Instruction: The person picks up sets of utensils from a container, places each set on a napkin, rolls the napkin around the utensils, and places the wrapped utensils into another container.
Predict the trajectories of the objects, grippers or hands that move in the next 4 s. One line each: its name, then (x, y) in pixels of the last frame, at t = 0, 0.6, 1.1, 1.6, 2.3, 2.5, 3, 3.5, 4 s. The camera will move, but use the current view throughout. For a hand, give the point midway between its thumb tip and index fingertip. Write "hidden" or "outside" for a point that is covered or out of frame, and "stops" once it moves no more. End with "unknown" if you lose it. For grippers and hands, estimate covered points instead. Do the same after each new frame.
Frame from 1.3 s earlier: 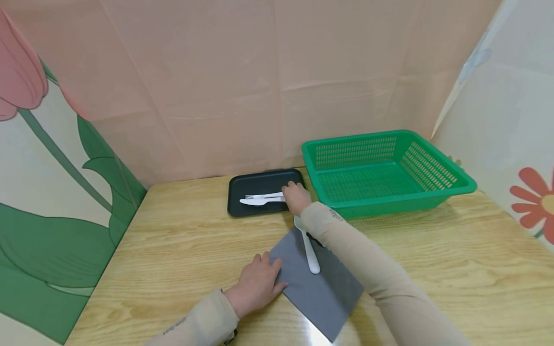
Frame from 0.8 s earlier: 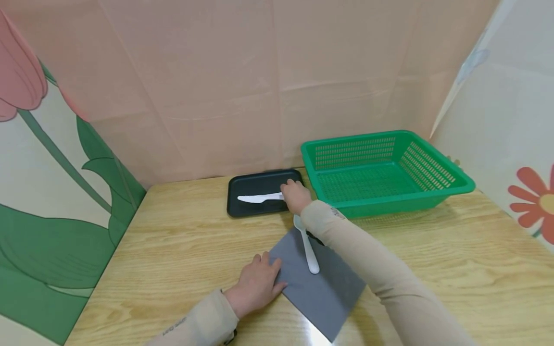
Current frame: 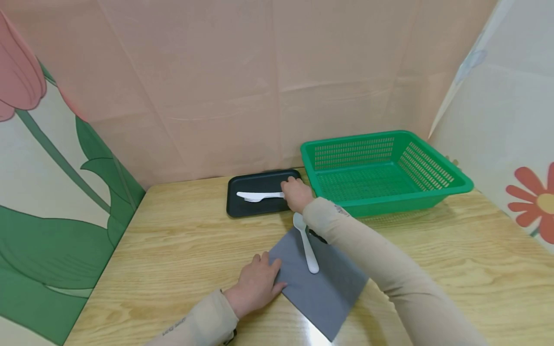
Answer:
right hand: (295, 195) (295, 196) (297, 197) (298, 197) (298, 200) (298, 201) (300, 203) stops

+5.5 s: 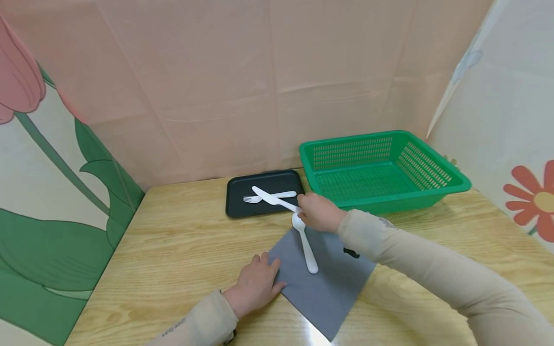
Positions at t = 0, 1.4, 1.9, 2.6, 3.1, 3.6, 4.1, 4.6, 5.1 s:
white plastic knife: (277, 201) (283, 203) (286, 206) (293, 209) (298, 212) (300, 215) (306, 221) (311, 225) (314, 228)
right hand: (311, 213) (314, 220) (316, 223) (322, 227) (323, 230) (324, 233) (326, 237) (329, 242) (330, 246)

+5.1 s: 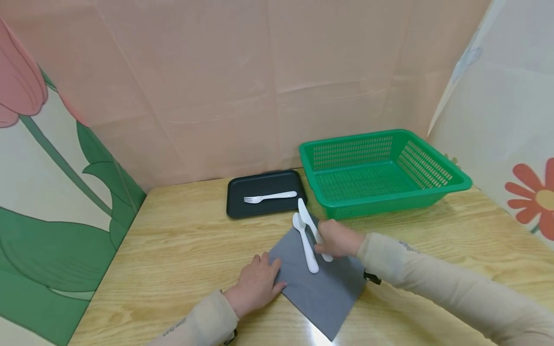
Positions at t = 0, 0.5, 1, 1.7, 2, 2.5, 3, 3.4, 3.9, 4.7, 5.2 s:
right hand: (330, 245) (331, 249) (333, 252) (335, 254) (335, 256) (334, 257) (330, 256) (331, 253) stops

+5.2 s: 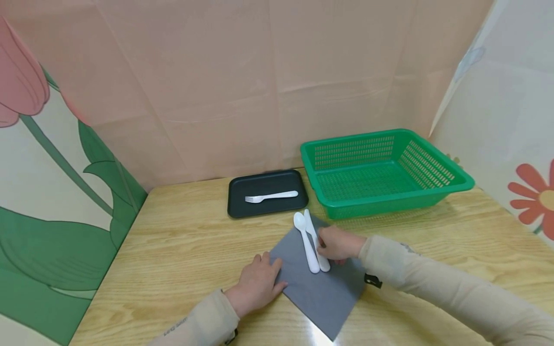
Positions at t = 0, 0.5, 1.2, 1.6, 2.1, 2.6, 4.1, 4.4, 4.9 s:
right hand: (329, 250) (325, 244) (310, 227) (301, 216) (295, 206) (297, 199) (296, 195) stops

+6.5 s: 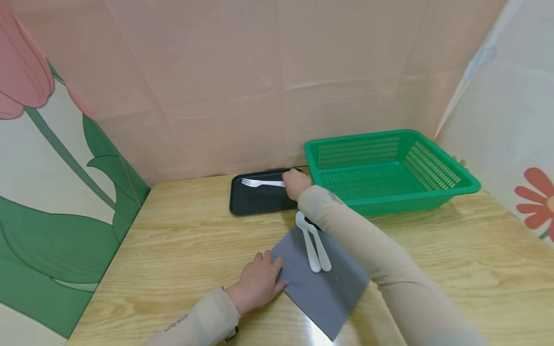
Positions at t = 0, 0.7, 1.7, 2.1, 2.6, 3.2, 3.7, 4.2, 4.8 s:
right hand: (297, 184) (297, 182) (297, 184) (299, 184) (301, 185) (301, 187) (302, 189) (304, 191) (306, 194)

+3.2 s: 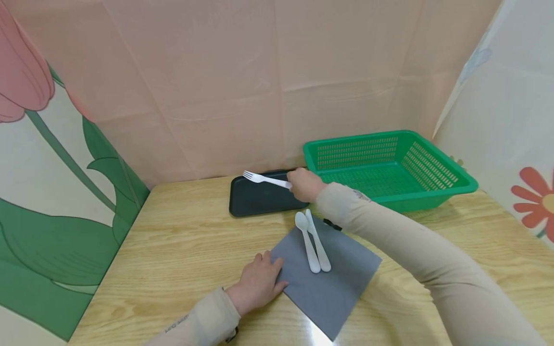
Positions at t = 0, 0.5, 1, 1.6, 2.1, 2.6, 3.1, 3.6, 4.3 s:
white plastic fork: (272, 181) (274, 180) (276, 180) (280, 181) (280, 185) (283, 187) (286, 190) (290, 192) (299, 197)
right hand: (301, 188) (302, 190) (304, 192) (306, 195) (309, 200) (311, 203) (314, 208) (318, 213) (324, 219)

